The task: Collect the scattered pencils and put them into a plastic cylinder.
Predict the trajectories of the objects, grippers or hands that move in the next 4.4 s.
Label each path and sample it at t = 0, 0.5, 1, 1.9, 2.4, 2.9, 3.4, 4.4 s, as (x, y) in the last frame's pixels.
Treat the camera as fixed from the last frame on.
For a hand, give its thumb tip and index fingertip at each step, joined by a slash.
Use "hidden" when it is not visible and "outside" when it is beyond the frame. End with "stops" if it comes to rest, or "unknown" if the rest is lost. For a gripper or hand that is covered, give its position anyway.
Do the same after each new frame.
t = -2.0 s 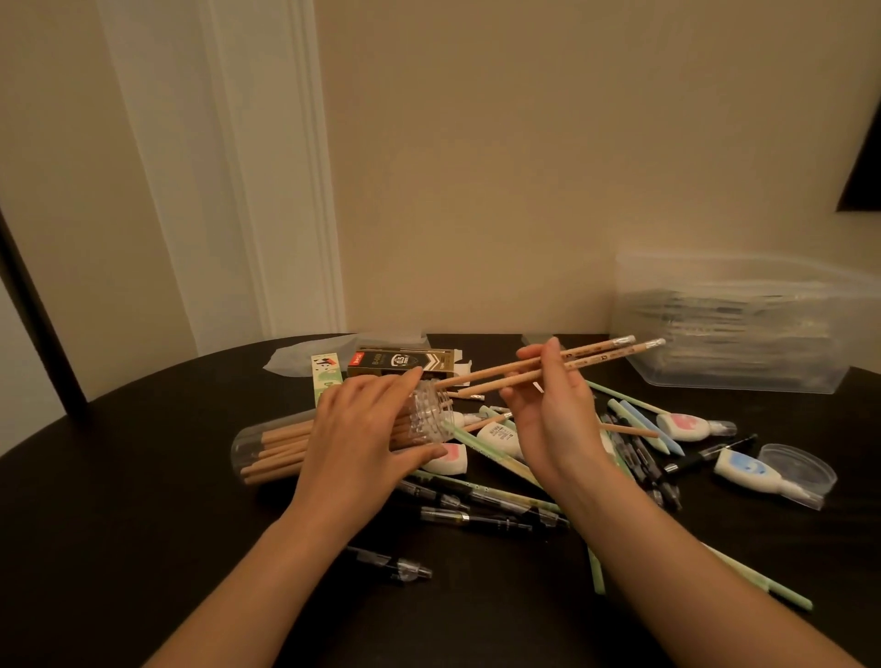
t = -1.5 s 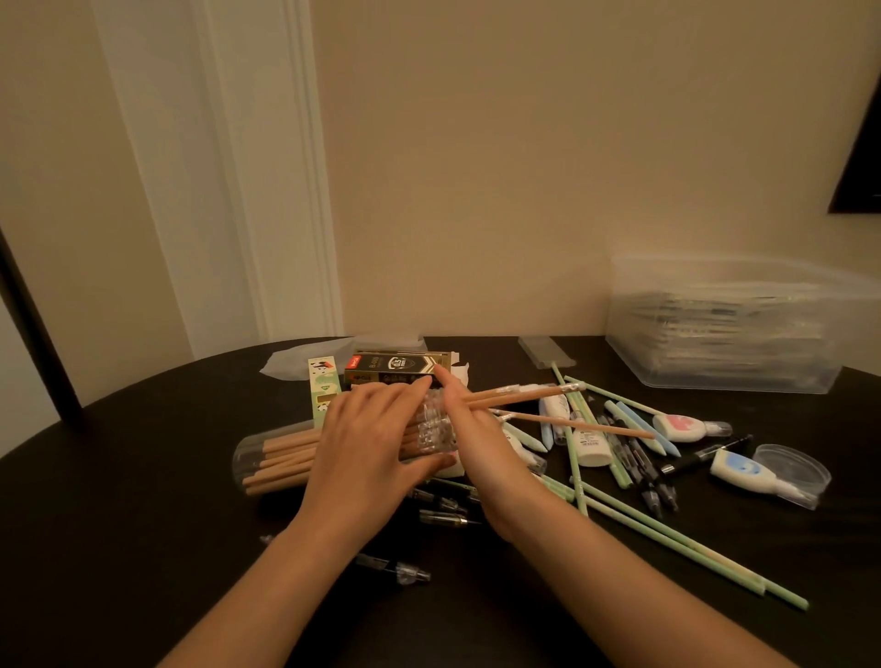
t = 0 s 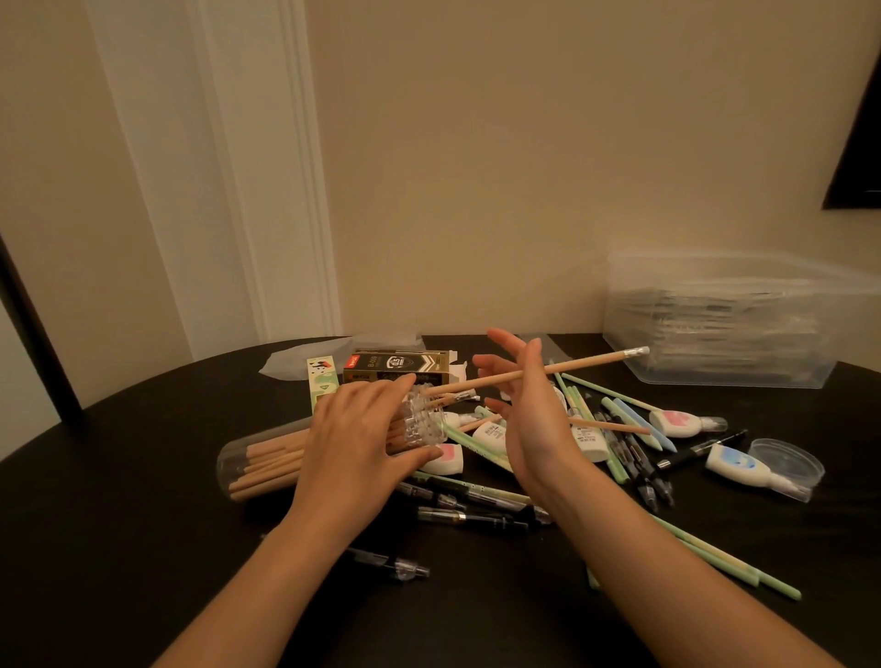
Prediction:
clear plastic pencil cylinder: (330, 443) (336, 443) (349, 445) (340, 445) (353, 432) (354, 428) (333, 419) (317, 420)
pair of wooden pencils: (534, 372) (474, 407) hidden hidden hidden hidden hidden hidden
wooden pencil: (585, 423) (585, 423) (585, 423) (585, 423) (585, 423) (585, 423) (495, 366) (488, 320)
wooden pencil: (464, 426) (464, 426) (464, 426) (464, 426) (464, 426) (464, 426) (464, 426) (475, 361)
left hand: (449, 444)/(420, 359) (448, 455)/(419, 377) (455, 467)/(431, 388) (447, 456)/(419, 377) (452, 442)/(427, 360) (454, 434)/(429, 351) (430, 423)/(403, 342) (418, 419)/(389, 339)
right hand: (527, 338)/(476, 331) (448, 374)/(474, 352) (442, 375)/(437, 367) (437, 393)/(426, 398) (453, 382)/(435, 381) (512, 380)/(499, 380) (518, 385)/(515, 378) (500, 319)/(508, 285)

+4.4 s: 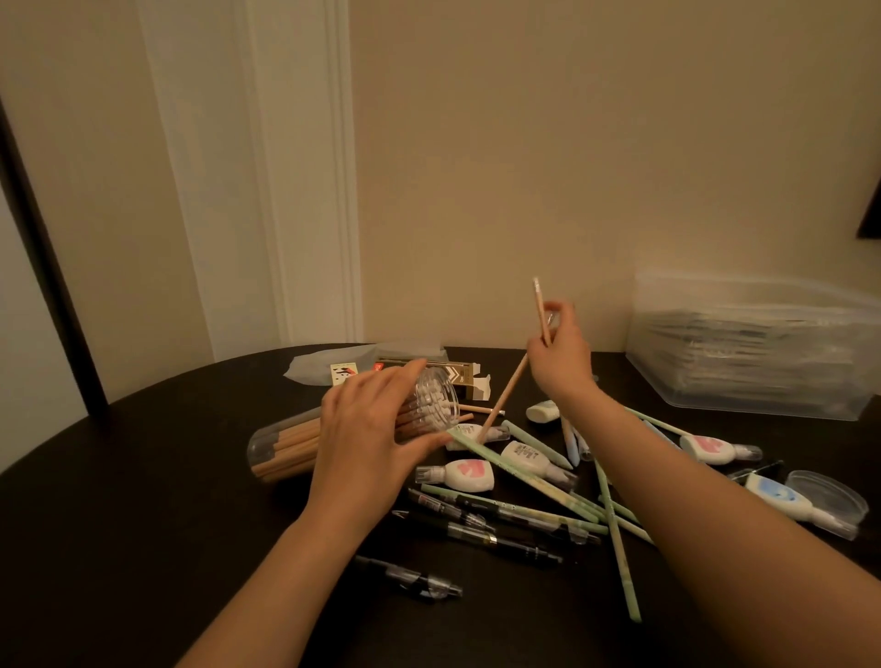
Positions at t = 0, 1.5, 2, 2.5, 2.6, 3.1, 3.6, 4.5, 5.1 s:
clear plastic pencil cylinder: (352, 428) (354, 432) (356, 432) (364, 440) (369, 441) (360, 438) (346, 437) (323, 427) (299, 414)
wooden pencil: (546, 337) (520, 349) (549, 352) (535, 381) (523, 389) (472, 392) hidden hidden hidden
wooden pencil: (516, 377) (514, 355) (555, 362) (547, 389) (536, 397) (486, 398) hidden hidden hidden
wooden pencil: (476, 409) (476, 409) (476, 409) (476, 409) (476, 409) (476, 409) (476, 409) (476, 409) (442, 406)
left hand: (453, 433)/(427, 350) (460, 436)/(435, 354) (458, 439)/(434, 356) (467, 451)/(444, 367) (470, 458)/(449, 373) (463, 444)/(435, 361) (441, 437)/(421, 367) (423, 425)/(396, 349) (393, 411)/(368, 336)
right hand: (531, 334)/(540, 301) (507, 319)/(502, 343) (590, 326)/(564, 338) (549, 354)/(523, 369) (513, 365)/(484, 369) (516, 377)/(524, 341) (438, 429)/(443, 372) (453, 381)/(435, 359) (465, 408)/(466, 402)

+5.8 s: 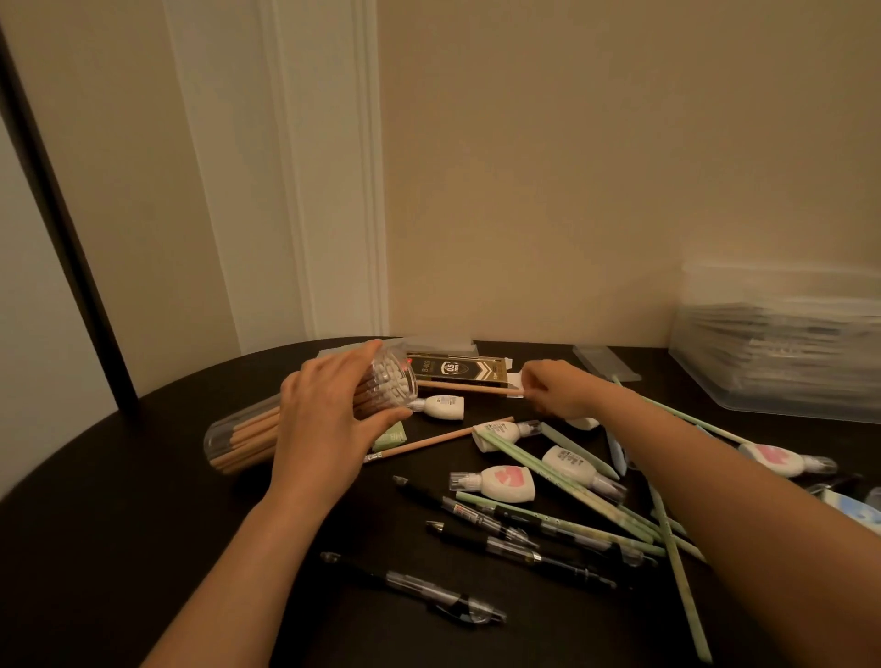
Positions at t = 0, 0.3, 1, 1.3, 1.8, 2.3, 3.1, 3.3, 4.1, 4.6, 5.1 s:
clear plastic pencil cylinder: (311, 412) (311, 416) (305, 413) (301, 409) (316, 410) (416, 440) (406, 442) (395, 443) (413, 454) (388, 445) (402, 448)
wooden pencil: (465, 387) (484, 359) (440, 383) (500, 385) (523, 333) (539, 353) (629, 402) (632, 403) (573, 436) (542, 411) (548, 417)
wooden pencil: (435, 441) (435, 441) (435, 441) (392, 453) (487, 384) (581, 372) (663, 428) (665, 424) (660, 474) (592, 435) hidden
left hand: (407, 404)/(377, 327) (405, 410)/(377, 331) (397, 403)/(366, 325) (398, 401)/(364, 323) (415, 402)/(380, 321) (524, 463)/(498, 362) (505, 464)/(491, 368) (496, 464)/(478, 369) (516, 489)/(510, 393) (492, 460)/(468, 370) (504, 478)/(487, 386)
right hand: (523, 390)/(522, 392) (536, 359)/(533, 359) (439, 383)/(431, 380) (408, 442)/(403, 420) (467, 401)/(448, 389) (523, 361)/(543, 385) (675, 345)/(642, 376) (695, 356)/(659, 383) (533, 409)/(510, 410) (588, 385)/(577, 357) (561, 403)/(558, 382)

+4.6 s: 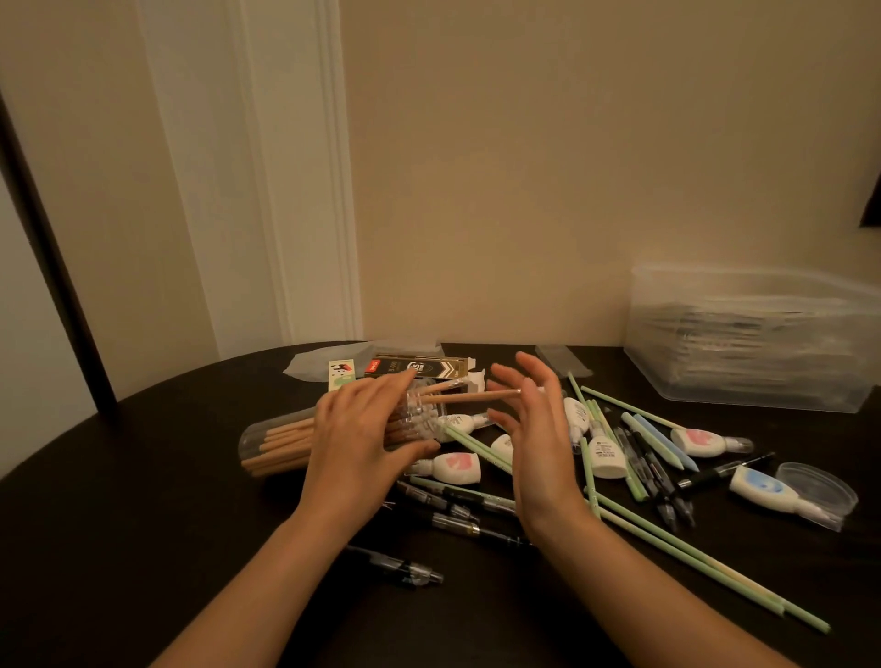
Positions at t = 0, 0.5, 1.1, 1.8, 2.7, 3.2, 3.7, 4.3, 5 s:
clear plastic pencil cylinder: (341, 431) (355, 435) (363, 435) (363, 409) (574, 429) (567, 435) (477, 386) (447, 357) (426, 386)
clear round lid: (815, 488) (815, 488) (815, 488) (815, 488) (788, 479) (768, 434) (582, 323) (522, 320) (527, 350)
left hand: (436, 444)/(414, 363) (448, 460)/(433, 378) (462, 455)/(442, 373) (443, 418)/(416, 338) (718, 461)/(690, 343) (691, 461)/(663, 352) (577, 384)/(537, 305) (536, 365)/(503, 294) (542, 393)/(523, 326)
right hand: (514, 373)/(506, 349) (491, 389)/(488, 370) (461, 395)/(461, 395) (499, 378)/(465, 357) (829, 518)/(750, 442) (786, 464)/(767, 414) (590, 322)/(606, 307) (526, 327)/(516, 289) (534, 371)/(513, 314)

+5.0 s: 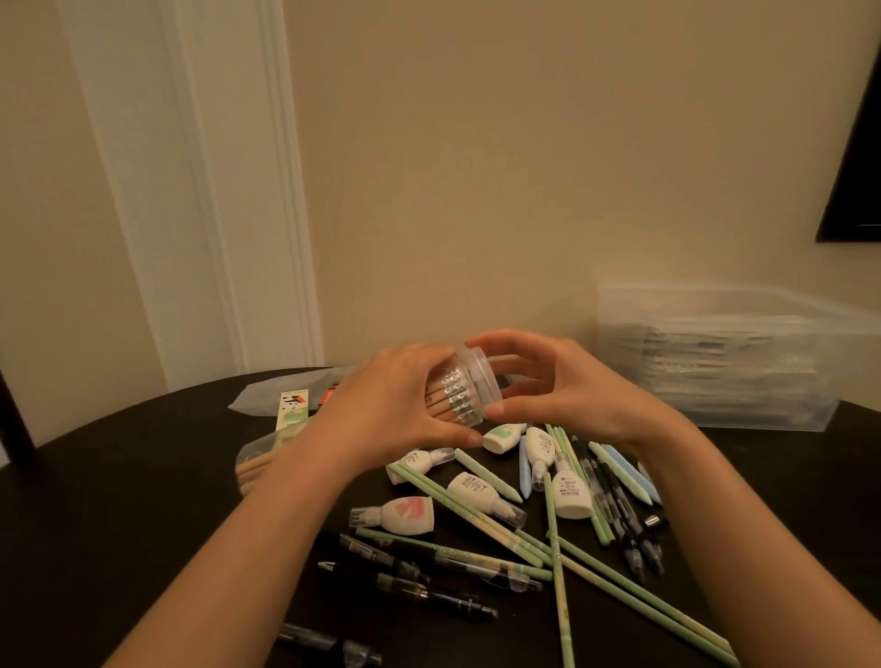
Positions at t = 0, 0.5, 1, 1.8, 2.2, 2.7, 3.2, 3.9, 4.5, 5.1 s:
clear plastic pencil cylinder: (365, 430) (359, 441) (383, 423) (406, 431) (491, 376) (622, 283) (676, 250) (686, 300) stops
clear round lid: (483, 381) (478, 394) (493, 372) (506, 380) (619, 349) (753, 277) (779, 231) hidden hidden (746, 305)
left hand: (491, 435)/(473, 358) (492, 448)/(479, 400) (512, 438)/(495, 369) (523, 435)/(497, 368) (467, 416)/(447, 342) (574, 292)/(526, 249) (629, 251)/(582, 246) (638, 280)/(624, 293) (631, 277)/(614, 283) (576, 310)/(557, 311)
right hand: (482, 411)/(461, 347) (479, 418)/(458, 362) (464, 364)/(455, 349) (479, 341)/(481, 365) (614, 297)/(598, 346) (718, 255)/(692, 274) (720, 241)/(725, 243) (720, 285)/(745, 299) (720, 296)/(743, 292) (587, 293)/(585, 293)

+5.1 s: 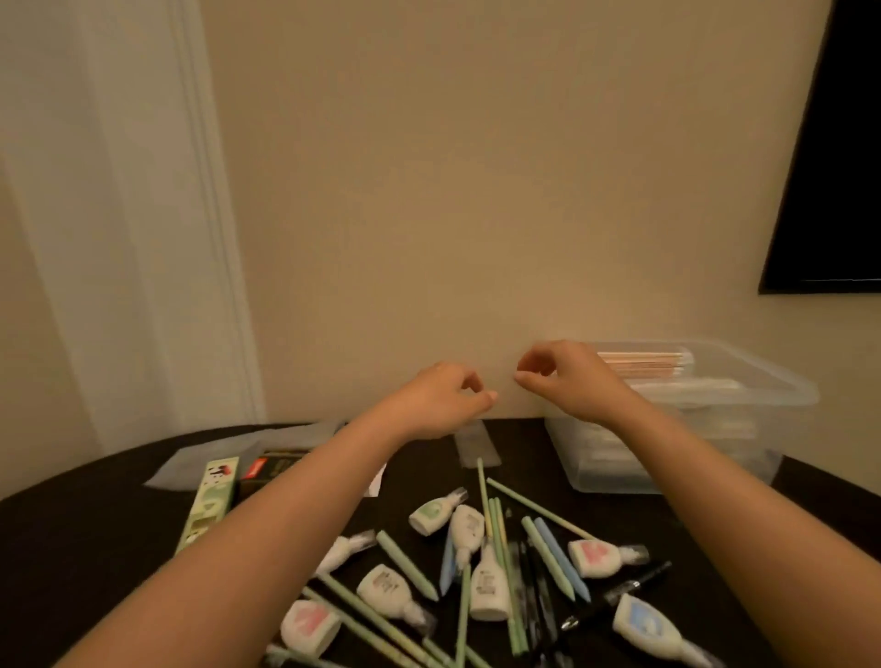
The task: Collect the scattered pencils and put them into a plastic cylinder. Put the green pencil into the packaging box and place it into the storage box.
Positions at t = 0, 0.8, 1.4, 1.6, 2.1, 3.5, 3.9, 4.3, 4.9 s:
green pencil: outside outside outside outside outside (347, 595) (279, 633) (222, 655) (279, 661)
pair of green pencils: (372, 623) (372, 623) (372, 623) (372, 623) (382, 607) (382, 613) (315, 587) (260, 602) (305, 618)
white correction bottle with pink label: (310, 627) (310, 627) (278, 652) (268, 658) outside outside outside outside hidden
left hand: (496, 391)/(483, 385) (305, 581)/(306, 544) (308, 605)/(313, 571) (298, 601)/(301, 567) outside (336, 612)/(376, 571) (343, 634)/(334, 564) (305, 562)/(296, 608) (339, 576)/(367, 595)
right hand: (510, 370)/(512, 366) (365, 643)/(382, 614) outside/(374, 623) outside/(371, 625) (398, 632)/(410, 615) (392, 553)/(359, 628) (406, 523)/(370, 571) (427, 530)/(431, 564) (453, 662)/(471, 615)

